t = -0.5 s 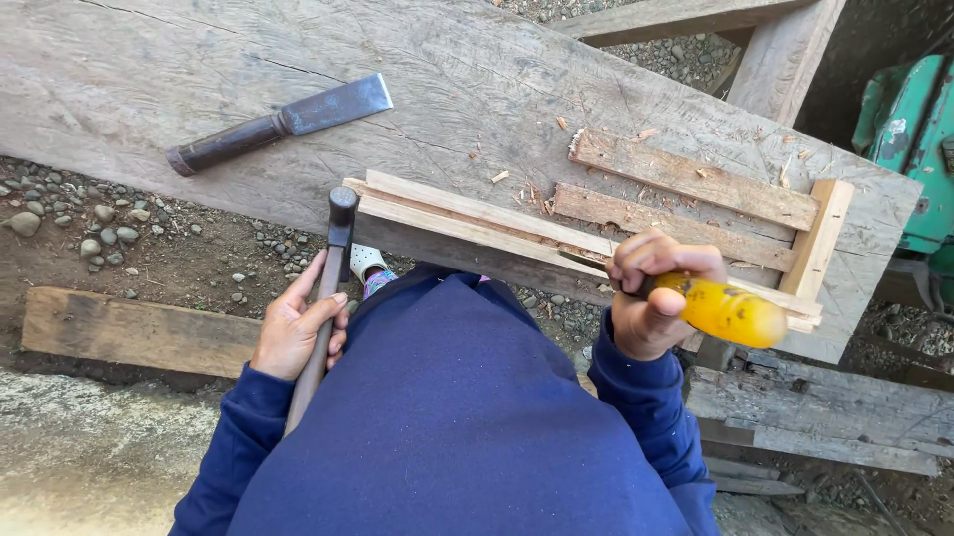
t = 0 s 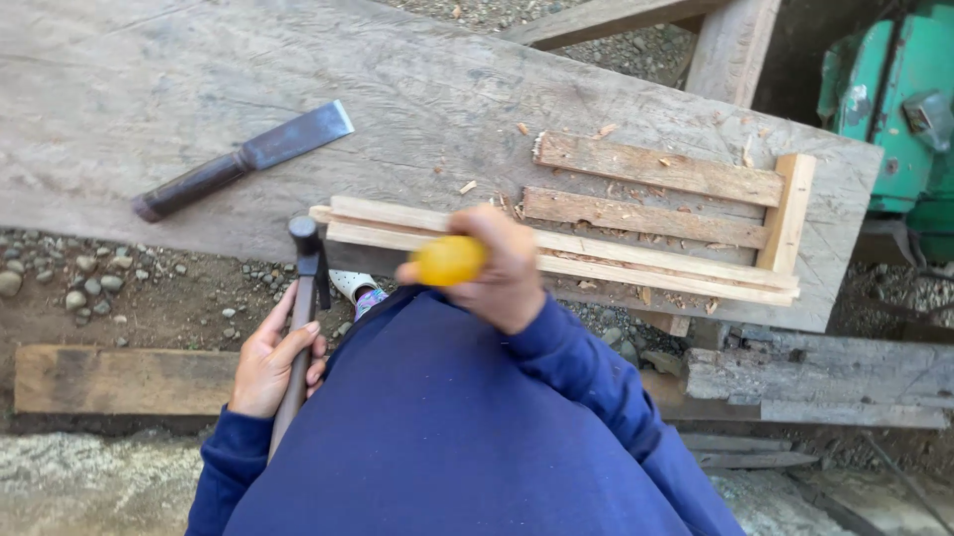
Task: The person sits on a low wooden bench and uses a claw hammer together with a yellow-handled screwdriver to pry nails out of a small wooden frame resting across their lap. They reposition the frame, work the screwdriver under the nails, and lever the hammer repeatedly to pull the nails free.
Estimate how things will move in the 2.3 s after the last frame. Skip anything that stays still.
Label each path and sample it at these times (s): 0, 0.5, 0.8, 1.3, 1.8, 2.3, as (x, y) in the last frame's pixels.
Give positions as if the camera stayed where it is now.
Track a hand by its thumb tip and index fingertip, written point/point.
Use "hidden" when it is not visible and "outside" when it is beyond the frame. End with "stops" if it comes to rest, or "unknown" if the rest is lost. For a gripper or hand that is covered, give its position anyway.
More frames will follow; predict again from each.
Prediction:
claw hammer with wooden handle: (303, 325) (302, 339) (303, 334) (186, 343) (131, 325) (189, 313)
yellow-handled screwdriver: (459, 259) (398, 237) (399, 228) stops
left hand: (314, 328)/(299, 279) (317, 327)/(305, 276) (318, 327)/(304, 277) (208, 345)/(174, 273) (151, 320)/(97, 248) (220, 300)/(184, 234)
right hand: (408, 274)/(450, 230) (345, 260)/(367, 216) (344, 251)/(372, 213) (348, 244)/(362, 205) (350, 241)/(362, 204) (356, 239)/(369, 202)

